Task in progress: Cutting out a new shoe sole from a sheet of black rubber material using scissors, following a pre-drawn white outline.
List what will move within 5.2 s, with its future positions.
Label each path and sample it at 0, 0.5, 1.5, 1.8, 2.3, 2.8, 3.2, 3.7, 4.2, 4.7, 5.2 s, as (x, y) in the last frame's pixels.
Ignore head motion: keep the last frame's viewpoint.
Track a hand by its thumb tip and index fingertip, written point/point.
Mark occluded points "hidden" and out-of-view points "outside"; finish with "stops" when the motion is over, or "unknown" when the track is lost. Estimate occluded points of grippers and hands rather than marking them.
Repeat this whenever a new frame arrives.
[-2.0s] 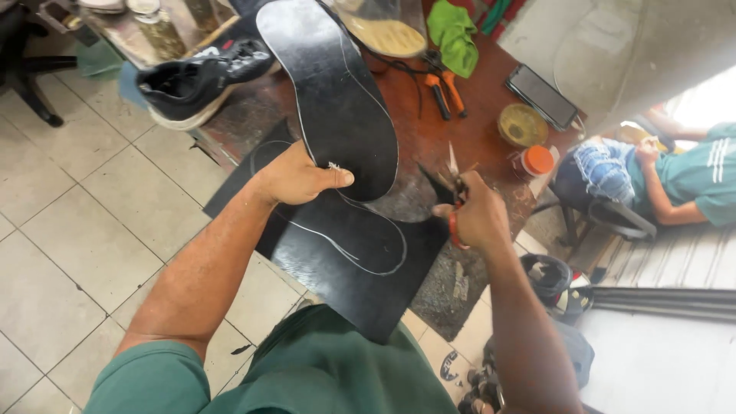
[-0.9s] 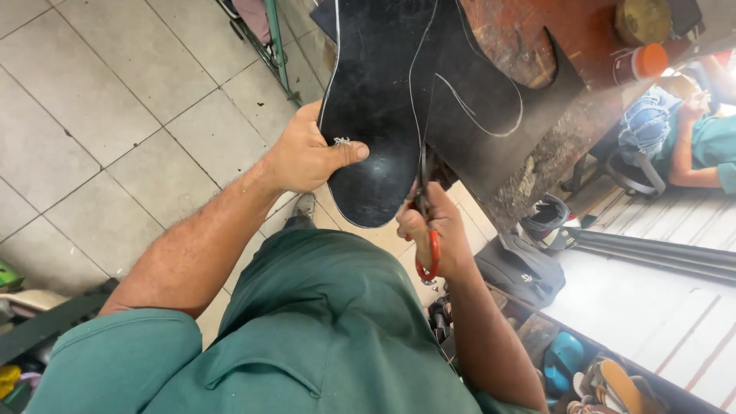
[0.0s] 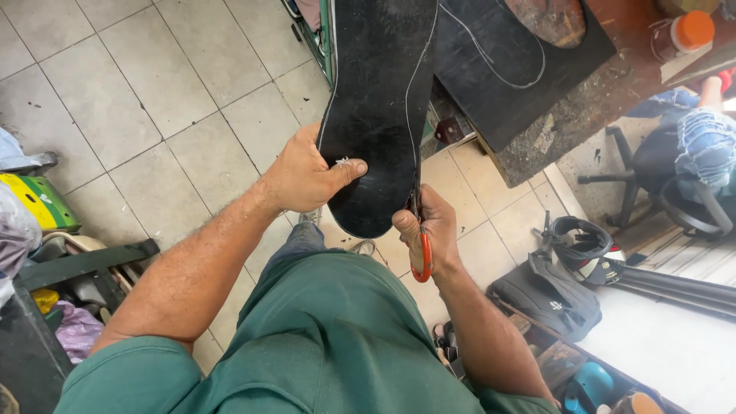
black rubber sole cutout: (377, 109) (353, 83) (368, 78) (368, 75) (378, 88) (377, 97) (375, 99) (375, 114) (378, 123) (380, 125) (372, 119)
orange-handled scissors: (419, 228) (398, 205) (409, 193) (410, 193) (410, 198) (415, 194) (413, 193) (412, 202) (419, 197) stops
left hand: (368, 155)/(366, 142) (345, 130)/(347, 121) (349, 142)/(354, 133) (355, 138)/(359, 125) (362, 152)/(367, 142) (369, 155)/(372, 146) (366, 163)/(371, 151) (361, 180)/(372, 165) (378, 138)/(388, 117) (378, 140)/(390, 123) (367, 129)/(386, 116)
right hand: (392, 210)/(397, 210) (370, 181)/(371, 179) (374, 174)/(381, 164) (380, 175)/(387, 178) (382, 184)/(383, 179) (386, 178)/(388, 173) (392, 186)/(393, 162) (386, 183)/(399, 158) (381, 179)/(399, 149) (378, 180)/(399, 145) (408, 151)/(397, 148)

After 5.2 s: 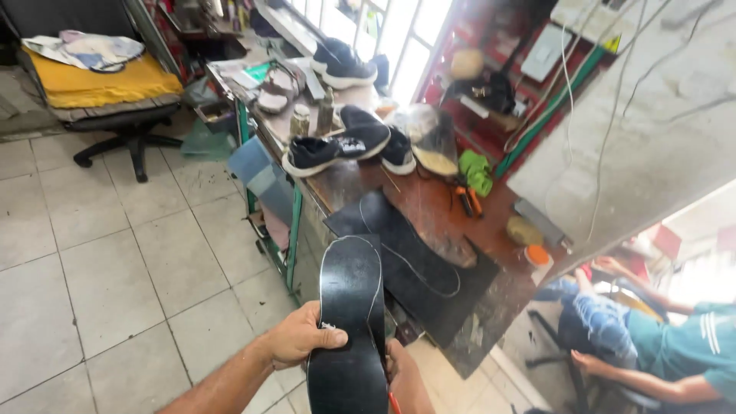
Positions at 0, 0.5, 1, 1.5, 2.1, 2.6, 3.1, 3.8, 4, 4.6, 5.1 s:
black rubber sole cutout: (348, 331) (337, 289) (334, 309) (337, 322) (337, 334) (336, 338) (337, 351) (338, 354) (336, 354) (331, 346) (321, 327)
orange-handled scissors: (392, 396) (394, 364) (383, 387) (387, 399) (383, 394) outside hidden hidden hidden hidden hidden
left hand: (346, 339)/(358, 327) (339, 280)/(334, 266) (341, 307)/(339, 300) (349, 328)/(352, 317) (348, 333)/(353, 322) (344, 336)/(349, 326) (340, 325)/(339, 306) (339, 325)/(336, 323) (339, 327)/(334, 328) (330, 320)/(330, 322) (317, 305)/(316, 305)
right hand: (375, 354)/(366, 352) (368, 344)/(371, 332) (338, 374)/(338, 361) (340, 380)/(343, 370) (340, 368)/(342, 359) (366, 362)/(369, 356) (370, 371)/(373, 367) (370, 378)/(375, 375) (369, 379)/(373, 376) (368, 384)/(373, 381) (352, 368)/(358, 366)

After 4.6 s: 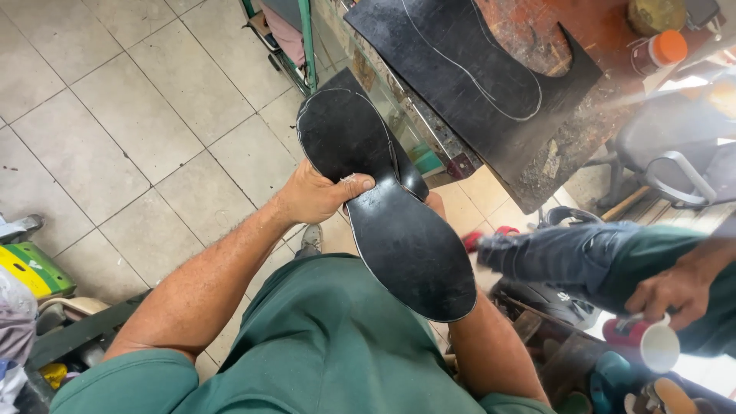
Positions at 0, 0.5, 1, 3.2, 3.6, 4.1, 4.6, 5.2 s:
black rubber sole cutout: (382, 200) (367, 177) (353, 150) outside (99, 4) outside outside (234, 107)
orange-handled scissors: hidden hidden hidden hidden (239, 86) (264, 64) (309, 76) (292, 76)
left hand: (377, 171)/(378, 173) (359, 151)/(358, 152) (343, 129)/(343, 133) outside outside outside outside (216, 3)/outside
right hand: (418, 219)/(423, 216) (402, 207)/(408, 206) (350, 164)/(360, 164) (253, 94)/(247, 80) (204, 78)/(232, 87) (235, 60)/(243, 51) (277, 76)/(281, 83) (272, 88)/(262, 92)

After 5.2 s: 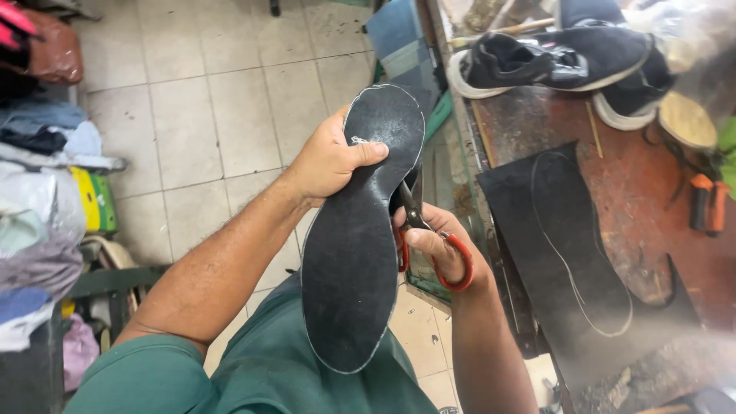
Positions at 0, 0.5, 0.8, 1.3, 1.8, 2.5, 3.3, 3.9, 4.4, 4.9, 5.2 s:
black rubber sole cutout: (360, 221) (347, 224) (310, 204) (269, 162) (284, 154) (302, 157) (291, 156) (282, 171) (282, 179) (273, 185) (267, 173)
orange-handled scissors: (423, 228) (382, 235) (357, 209) (326, 185) (343, 181) (359, 172) (360, 165) (360, 164) (359, 163) (366, 166) (367, 175)
left hand: (390, 145)/(383, 121) (343, 162)/(331, 154) (307, 135)/(300, 132) (275, 101)/(268, 100) (297, 99)/(290, 96) (319, 95)/(315, 98) (314, 97)/(314, 100) (314, 115)/(312, 118) (311, 127)/(315, 127) (306, 138)/(317, 129) (304, 152)/(312, 132)
right hand: (405, 233)/(390, 223) (333, 203)/(343, 208) (325, 186)/(333, 191) (303, 165)/(311, 165) (335, 167)/(331, 163) (347, 152)/(338, 149) (338, 150)/(334, 149) (330, 137)/(331, 141) (325, 133)/(330, 138) (329, 139)/(335, 145) (334, 162)/(337, 165)

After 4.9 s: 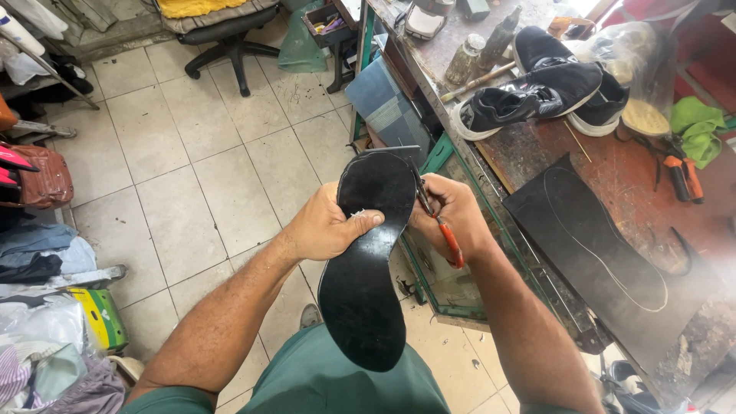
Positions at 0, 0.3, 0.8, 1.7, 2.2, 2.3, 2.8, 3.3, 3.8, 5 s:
black rubber sole cutout: (363, 258) (359, 249) (358, 250) (352, 245) (348, 249) (346, 249) (340, 252) (337, 256) (335, 256) (332, 245)
orange-handled scissors: (437, 221) (439, 228) (441, 232) (432, 227) (434, 230) (435, 233) (437, 238) (439, 242) (444, 245) (448, 228)
left hand: (383, 211)/(389, 202) (388, 224)/(388, 205) (390, 195)/(386, 199) (382, 203)/(384, 200) (380, 209)/(382, 206) (380, 209)/(380, 209) (379, 218)/(375, 220) (380, 224)/(374, 226) (378, 227)/(377, 229) (385, 218)/(379, 224)
right hand: (397, 207)/(406, 210) (406, 224)/(411, 226) (403, 221)/(407, 217) (395, 216)/(396, 216) (405, 227)/(410, 226) (405, 228)/(412, 227) (400, 237)/(406, 237) (400, 244)/(411, 201) (407, 254)/(415, 205) (422, 238)/(422, 183)

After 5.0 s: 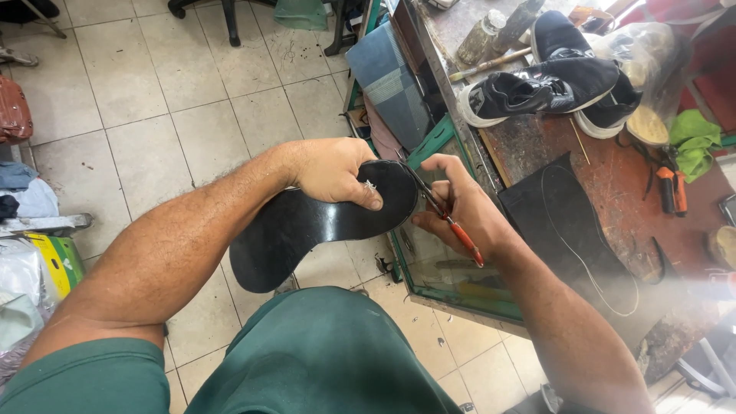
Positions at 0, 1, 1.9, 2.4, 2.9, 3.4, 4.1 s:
black rubber sole cutout: (322, 221) (366, 219) (409, 162) (461, 179) (639, 235) (676, 238) (665, 202)
orange-handled scissors: (446, 216) (509, 225) (434, 250) (433, 307) (536, 386) outside (680, 371)
left hand: (381, 199)/(374, 204) (417, 205)/(411, 204) (399, 214)/(409, 158) (416, 198)/(440, 179) (620, 210)/(625, 231) (673, 205)/(705, 206) (532, 234)/(518, 188)
right hand: (417, 223)/(425, 165) (471, 217)/(480, 184) (417, 249)/(415, 234) (415, 292)/(425, 295) (514, 361)/(523, 366) outside (649, 354)/(663, 357)

